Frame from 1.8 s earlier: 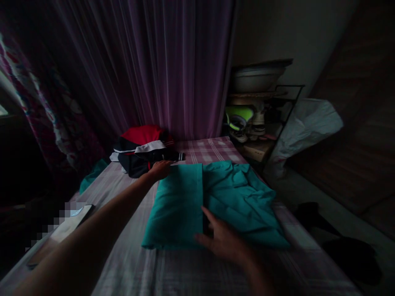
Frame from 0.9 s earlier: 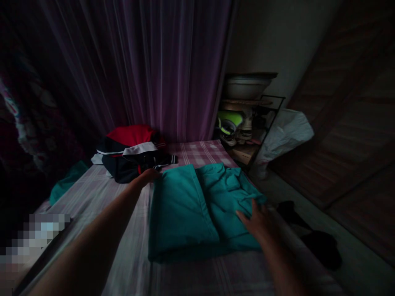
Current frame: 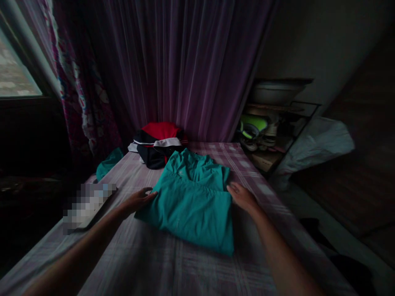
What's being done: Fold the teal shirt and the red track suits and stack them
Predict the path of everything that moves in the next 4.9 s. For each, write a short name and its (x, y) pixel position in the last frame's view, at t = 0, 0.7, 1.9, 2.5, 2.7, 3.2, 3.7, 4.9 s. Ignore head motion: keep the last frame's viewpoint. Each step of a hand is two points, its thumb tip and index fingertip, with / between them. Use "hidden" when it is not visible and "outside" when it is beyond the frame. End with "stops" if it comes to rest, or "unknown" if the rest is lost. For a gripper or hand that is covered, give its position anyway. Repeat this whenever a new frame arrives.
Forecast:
teal shirt: (190, 201) (192, 207) (188, 207) (188, 210) (187, 208) (192, 205) stops
left hand: (158, 191)/(153, 190) (160, 192)/(157, 196) (145, 220)/(141, 227) (141, 242)/(131, 250) (151, 219)/(152, 209) (176, 207)/(171, 191) (172, 202)/(171, 193) (151, 230)/(156, 218)
right hand: (225, 187)/(226, 184) (228, 197)/(227, 186) (211, 217)/(209, 203) (211, 217)/(209, 203) (210, 217)/(209, 203) (214, 216)/(210, 203) (218, 214)/(214, 204) (235, 259)/(226, 220)

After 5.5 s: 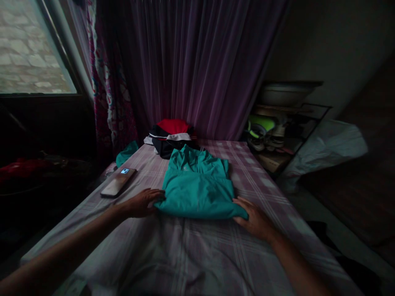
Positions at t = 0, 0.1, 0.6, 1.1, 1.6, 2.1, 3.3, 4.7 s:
teal shirt: (197, 186) (198, 185) (204, 197) (201, 187) (201, 186) (199, 190) stops
left hand: (157, 210)/(166, 199) (159, 204)/(165, 197) (152, 184)/(151, 190) (179, 166)/(176, 160) (188, 161)/(186, 156) (195, 172)/(194, 166) (187, 172)/(184, 164) (160, 188)/(160, 190)
right hand: (234, 217)/(230, 202) (233, 213)/(230, 200) (253, 197)/(251, 204) (225, 176)/(230, 168) (221, 165)/(225, 158) (205, 175)/(208, 170) (208, 179)/(211, 171) (215, 187)/(218, 180)

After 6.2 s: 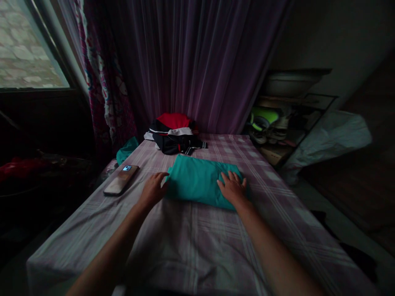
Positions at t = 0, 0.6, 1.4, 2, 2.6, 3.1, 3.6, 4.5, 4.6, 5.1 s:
teal shirt: (202, 183) (206, 182) (206, 182) (208, 181) (232, 127) (230, 142) stops
red, navy and white track jacket: (175, 138) (175, 138) (175, 138) (175, 138) (175, 138) (175, 138) (175, 137) (179, 145) (179, 148) (183, 160)
left hand: (170, 181)/(171, 175) (191, 178)/(188, 169) (172, 182)/(165, 178) (175, 179)/(174, 173) (208, 129)/(206, 124) (206, 157)/(208, 153) (178, 137)/(177, 133) (185, 173)/(186, 174) (188, 179)/(190, 180) (202, 198)/(202, 201)
right hand: (217, 179)/(220, 172) (216, 185)/(218, 177) (239, 191)/(247, 192) (238, 187)/(238, 183) (257, 125)/(260, 120) (234, 151)/(235, 148) (227, 161)/(226, 160) (222, 172)/(219, 168) (219, 177)/(216, 171) (213, 193)/(208, 193)

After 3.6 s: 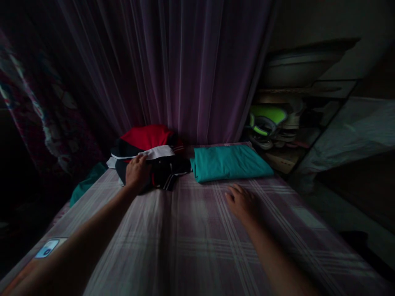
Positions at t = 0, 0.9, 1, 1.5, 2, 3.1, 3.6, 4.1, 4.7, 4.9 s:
red, navy and white track jacket: (148, 164) (143, 189) (142, 198) (147, 228) (152, 222) (198, 212) (215, 216) (209, 262) (193, 202) (191, 208)
left hand: (150, 165)/(149, 157) (152, 255)/(158, 252) (156, 278)/(163, 271) outside (122, 288)/(134, 267) (152, 247)/(150, 215) (166, 211)/(174, 194) (72, 209)/(91, 192) (150, 131)/(149, 112) (153, 200)/(158, 192)
right hand: (228, 193)/(227, 188) (224, 220)/(217, 210) (220, 237)/(213, 222) outside/(202, 292) outside/(201, 287) (342, 294)/(323, 275) (338, 286)/(320, 255) outside/(394, 268) (316, 155)/(307, 141) (241, 235)/(229, 222)

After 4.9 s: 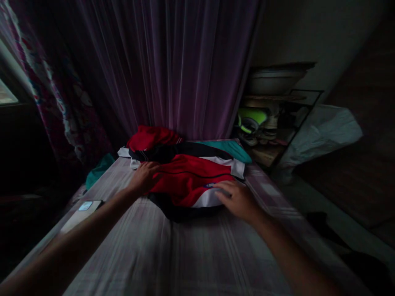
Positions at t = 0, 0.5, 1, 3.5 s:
red, navy and white track jacket: (188, 179) (185, 177) (191, 206) (187, 206)
left hand: (162, 174)/(164, 170) (155, 186)/(157, 183) (159, 207)/(160, 205) (144, 177)/(141, 172)
right hand: (219, 189)/(212, 184) (211, 184)/(207, 183) (247, 207)/(246, 213) (212, 160)/(216, 157)

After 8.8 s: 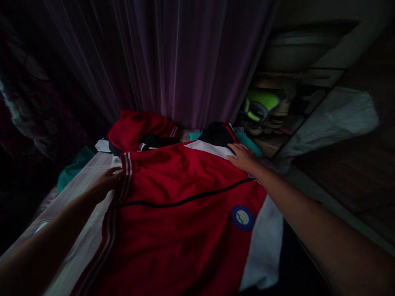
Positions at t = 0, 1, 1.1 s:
red, navy and white track jacket: (188, 206) (193, 203) (197, 224)
right hand: (227, 156)/(226, 145) (312, 232)/(301, 229) (317, 240)/(310, 231)

